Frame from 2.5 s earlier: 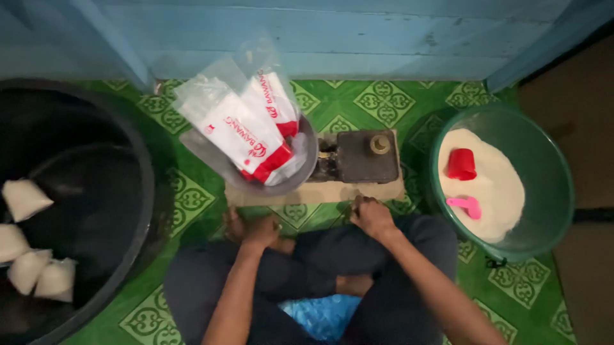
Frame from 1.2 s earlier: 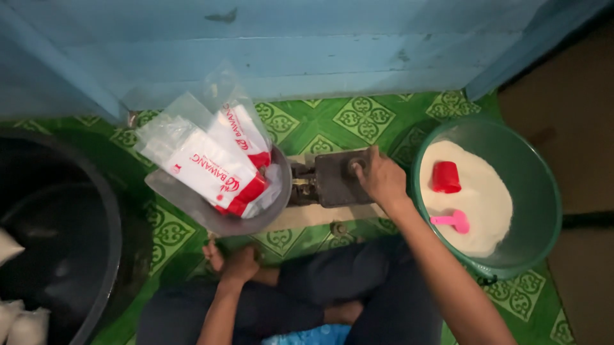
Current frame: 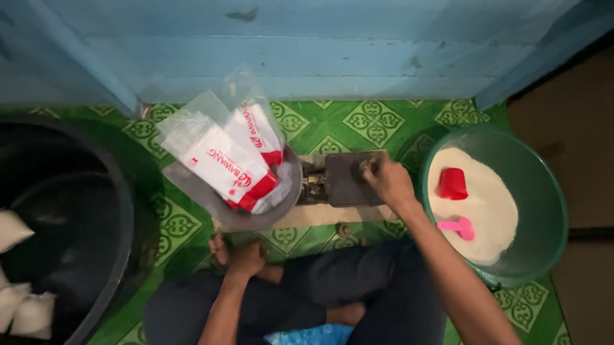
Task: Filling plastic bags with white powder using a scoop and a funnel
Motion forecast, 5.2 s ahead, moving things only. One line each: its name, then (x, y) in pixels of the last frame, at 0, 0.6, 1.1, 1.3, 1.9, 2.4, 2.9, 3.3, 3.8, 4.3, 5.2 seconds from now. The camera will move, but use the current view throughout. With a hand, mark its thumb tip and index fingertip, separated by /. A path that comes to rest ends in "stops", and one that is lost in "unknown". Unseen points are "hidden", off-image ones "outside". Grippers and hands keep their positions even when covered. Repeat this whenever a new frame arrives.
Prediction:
large brass scale weight: (367, 168) (346, 220) (316, 234) stops
red and white pack of plastic bags: (219, 161) (219, 161) (219, 161) (219, 161) (219, 161) (219, 161) (221, 162) (223, 160) (244, 159) (388, 275) (468, 274)
left hand: (263, 255)/(262, 248) (270, 251)/(265, 247) (266, 254)/(266, 253) (265, 253)/(264, 253) (267, 255)/(266, 251) (270, 252)/(266, 247) (274, 246)/(270, 244) (275, 244)/(271, 242) (266, 272)/(264, 264) outside/(385, 317) outside
right hand: (365, 167)/(377, 165) (342, 224)/(345, 217) (318, 239)/(321, 233) (318, 242)/(322, 233) (315, 241)/(325, 228) (257, 189)/(262, 179) (204, 134)/(211, 119) (211, 131)/(215, 132) (265, 162)/(269, 164) (481, 305)/(482, 302) outside/(499, 326)

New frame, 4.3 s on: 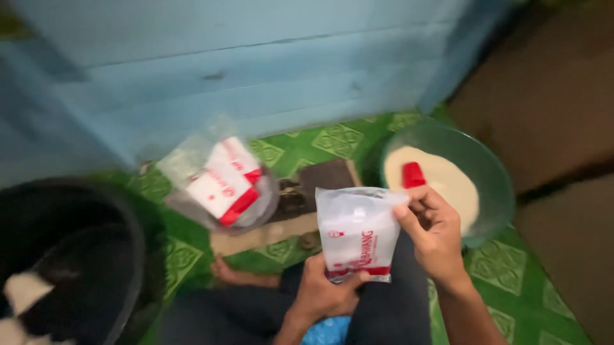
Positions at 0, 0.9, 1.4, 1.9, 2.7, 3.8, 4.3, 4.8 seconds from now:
red and white pack of plastic bags: (358, 235) (428, 228) (368, 232) outside outside outside stops
red and white pack of plastic bags: (209, 184) (209, 184) (209, 184) (209, 184) (209, 184) (224, 173) (218, 178) (198, 186)
left hand: (368, 275)/(357, 261) (449, 265)/(440, 252) (364, 262)/(358, 245) outside outside unknown
right hand: (398, 207)/(401, 208) (443, 274)/(452, 255) (379, 274)/(384, 247) (302, 286)/(296, 273) (251, 298)/(249, 291) (224, 139)/(226, 130) (222, 149)/(224, 150) (220, 157)/(221, 154)

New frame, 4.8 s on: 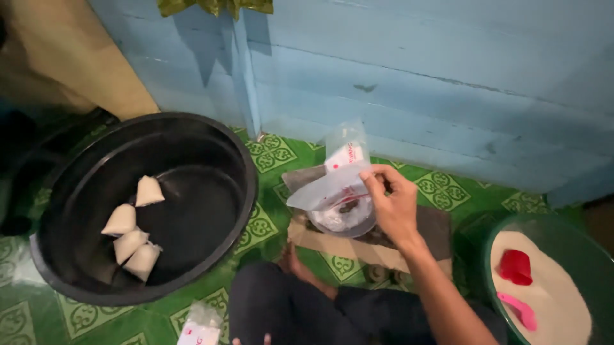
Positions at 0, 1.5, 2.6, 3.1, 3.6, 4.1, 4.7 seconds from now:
red and white pack of plastic bags: (331, 190) outside (192, 316) stops
red and white bag pack with loose clear wrapper: (346, 153) (346, 153) (346, 153) (346, 153) (349, 161) (377, 164) (343, 257)
left hand: (263, 335)/(268, 320) outside (220, 316)/(217, 302) (329, 290)/(331, 281) (294, 255)/(290, 252) (269, 316)/(271, 306) (314, 299)/(297, 260)
right hand: (364, 175)/(365, 172) (282, 316)/(279, 311) (362, 197)/(359, 191) (370, 150)/(376, 147) (364, 148)/(366, 156) (409, 162)/(407, 163) (381, 256)/(377, 242)

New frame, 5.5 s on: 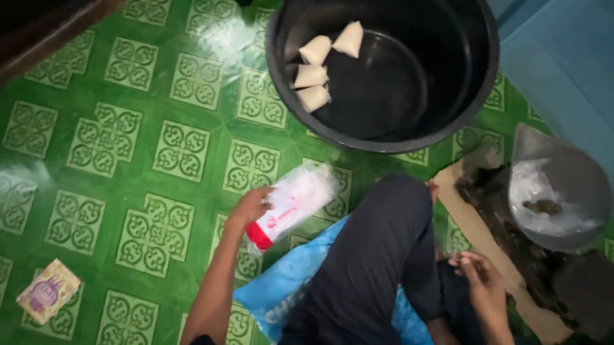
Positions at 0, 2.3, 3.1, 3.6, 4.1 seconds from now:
red and white bag pack with loose clear wrapper: (292, 203) (354, 191) stops
bunch of small brass weights: (542, 206) (569, 196) outside (551, 332) (506, 284)
left hand: (272, 206)/(274, 189) (387, 277)/(389, 257) (548, 344)/(560, 343) (511, 321)/(534, 332) (488, 282)/(487, 277)
right hand: (464, 257)/(458, 254) (566, 190)/(587, 209) outside outside/(569, 344) (519, 298)/(521, 299)

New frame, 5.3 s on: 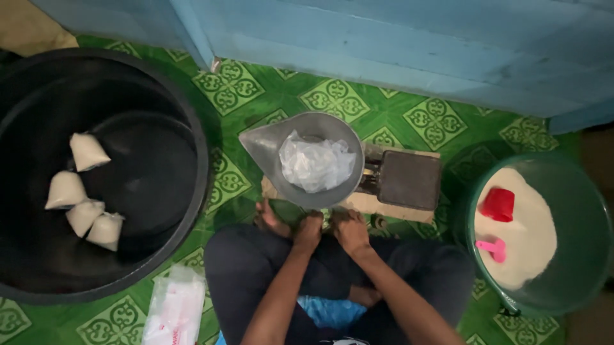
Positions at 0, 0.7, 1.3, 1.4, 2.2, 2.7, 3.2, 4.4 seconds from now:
bunch of crumpled clear plastic bags: (316, 163) (321, 162) (325, 162) (327, 159) (320, 250) (324, 217) (316, 219) (315, 222)
left hand: (318, 227)/(319, 221) (312, 168)/(317, 148) (301, 154)/(303, 157) (300, 149)/(308, 145) (294, 238)/(293, 232) (298, 209)/(298, 203) (293, 212)/(293, 213) (280, 222)/(284, 198)
right hand: (331, 228)/(339, 225) (344, 169)/(360, 151) (357, 159)/(356, 157) (366, 154)/(364, 148) (362, 249)/(363, 234) (348, 224)/(350, 212) (329, 234)/(336, 220) (421, 222)/(443, 203)

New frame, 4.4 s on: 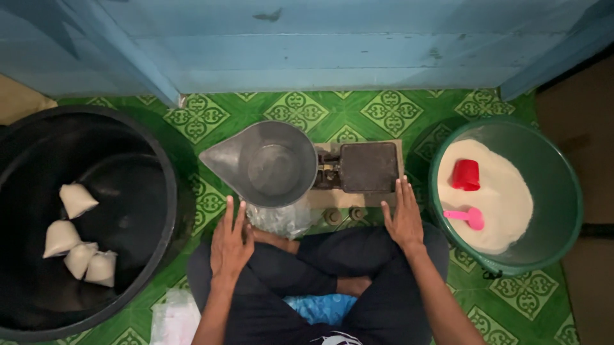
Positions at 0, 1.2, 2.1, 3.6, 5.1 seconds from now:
left hand: (247, 224)/(244, 202) (248, 226)/(245, 200) (248, 227)/(243, 201) (252, 199)/(218, 187) (249, 196)/(218, 182)
right hand: (383, 202)/(398, 180) (381, 202)/(396, 179) (381, 202)/(396, 181) (396, 187)/(400, 181) (395, 186)/(397, 181)

